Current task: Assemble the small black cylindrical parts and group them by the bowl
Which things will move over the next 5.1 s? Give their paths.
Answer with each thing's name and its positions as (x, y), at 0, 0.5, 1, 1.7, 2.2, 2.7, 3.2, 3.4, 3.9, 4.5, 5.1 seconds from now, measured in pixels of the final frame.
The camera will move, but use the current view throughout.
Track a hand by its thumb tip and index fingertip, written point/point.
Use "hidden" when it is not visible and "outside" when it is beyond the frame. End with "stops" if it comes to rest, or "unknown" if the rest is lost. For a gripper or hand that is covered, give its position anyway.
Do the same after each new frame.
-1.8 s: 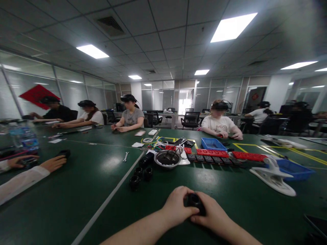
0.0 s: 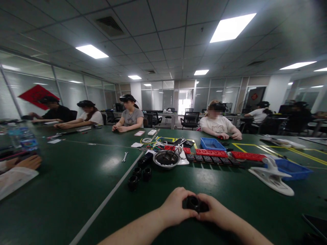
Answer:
left hand: (197, 217)/(196, 199) (195, 213)/(195, 196) (196, 212)/(193, 194) (196, 212)/(194, 194) (196, 216)/(196, 197) (196, 215)/(196, 196) (195, 213)/(193, 188) (197, 216)/(196, 196) (196, 213)/(193, 194) (197, 217)/(195, 194) (199, 219)/(197, 197)
right hand: (197, 217)/(194, 207) (194, 218)/(191, 201) (194, 211)/(194, 203) (194, 210)/(193, 202) (195, 215)/(194, 205) (197, 216)/(193, 206) (194, 215)/(189, 199) (197, 215)/(191, 202) (193, 214)/(188, 199) (196, 217)/(191, 202) (197, 217)/(192, 205)

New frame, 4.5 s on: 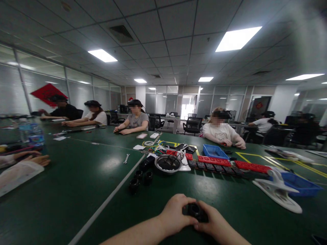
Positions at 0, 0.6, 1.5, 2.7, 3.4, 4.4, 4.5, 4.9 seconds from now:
left hand: (198, 227)/(196, 202) (199, 229)/(197, 206) (199, 228)/(194, 206) (197, 227)/(197, 206) (197, 227)/(198, 206) (198, 227)/(201, 208) (198, 227)/(201, 209) (199, 222)/(198, 206)
right hand: (196, 227)/(191, 211) (197, 227)/(192, 214) (195, 226)/(193, 213) (198, 228)/(192, 214) (198, 230)/(189, 206) (200, 232)/(195, 216) (200, 233)/(195, 217) (287, 191)/(280, 176)

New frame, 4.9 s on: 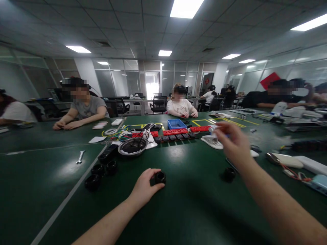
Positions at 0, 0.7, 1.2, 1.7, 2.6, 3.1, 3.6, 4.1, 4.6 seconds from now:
black cylindrical threaded body: (157, 180) (160, 179) (159, 178) (159, 178) (156, 179) (118, 185) (115, 187) (129, 187) (141, 187)
black round cap nut: (160, 176) (161, 176) (160, 175) (159, 174) (164, 167) (162, 171) (161, 172) (159, 176) (163, 170)
left hand: (162, 183)/(161, 171) (163, 183)/(161, 171) (161, 183)/(162, 171) (160, 180)/(159, 171) (161, 186)/(156, 176) (127, 188)/(118, 186) (138, 202)/(137, 184) (148, 197)/(146, 179) (143, 198)/(146, 180)
right hand: (214, 138)/(211, 129) (205, 162)/(201, 151) (169, 187)/(162, 176) (159, 188)/(165, 178) (161, 168)/(164, 160) (159, 174)/(160, 161) (159, 174)/(160, 161) (158, 180)/(157, 162) (160, 170)/(159, 161)

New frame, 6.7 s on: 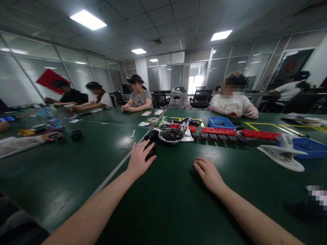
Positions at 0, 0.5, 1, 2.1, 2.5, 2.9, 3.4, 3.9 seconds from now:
black cylindrical fitting: (308, 210) (308, 210) (261, 188) (214, 182) (209, 182) (205, 179) stops
left hand: (155, 156)/(155, 144) outside/(220, 201) (213, 243)/(215, 199) (216, 195)/(217, 178) (212, 193)/(207, 179) (208, 188)/(210, 175) (209, 188)/(204, 175) (208, 189)/(207, 176)

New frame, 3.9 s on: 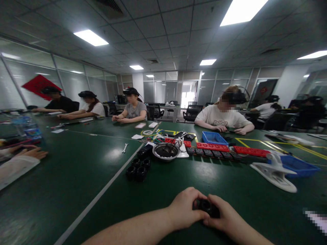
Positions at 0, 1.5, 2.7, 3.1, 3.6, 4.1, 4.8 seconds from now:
left hand: (209, 219)/(207, 201) (209, 222)/(205, 202) (209, 221)/(204, 202) (209, 224)/(207, 205) (207, 219)/(207, 202) (211, 228)/(205, 204) (210, 223)/(205, 203)

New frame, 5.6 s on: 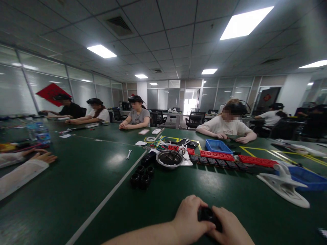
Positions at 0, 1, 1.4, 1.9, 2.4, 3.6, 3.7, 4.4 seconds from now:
left hand: (215, 231)/(207, 209) (214, 233)/(210, 213) (216, 236)/(210, 214) (215, 234)/(211, 214) (215, 236)/(210, 214) (215, 235)/(210, 214) (215, 235)/(210, 214) (217, 237)/(211, 216)
right hand: (206, 224)/(209, 221) (209, 234)/(205, 215) (209, 232)/(209, 222) (215, 237)/(208, 224) (213, 236)/(205, 219) (215, 239)/(207, 221) (215, 236)/(210, 225) (214, 235)/(208, 221)

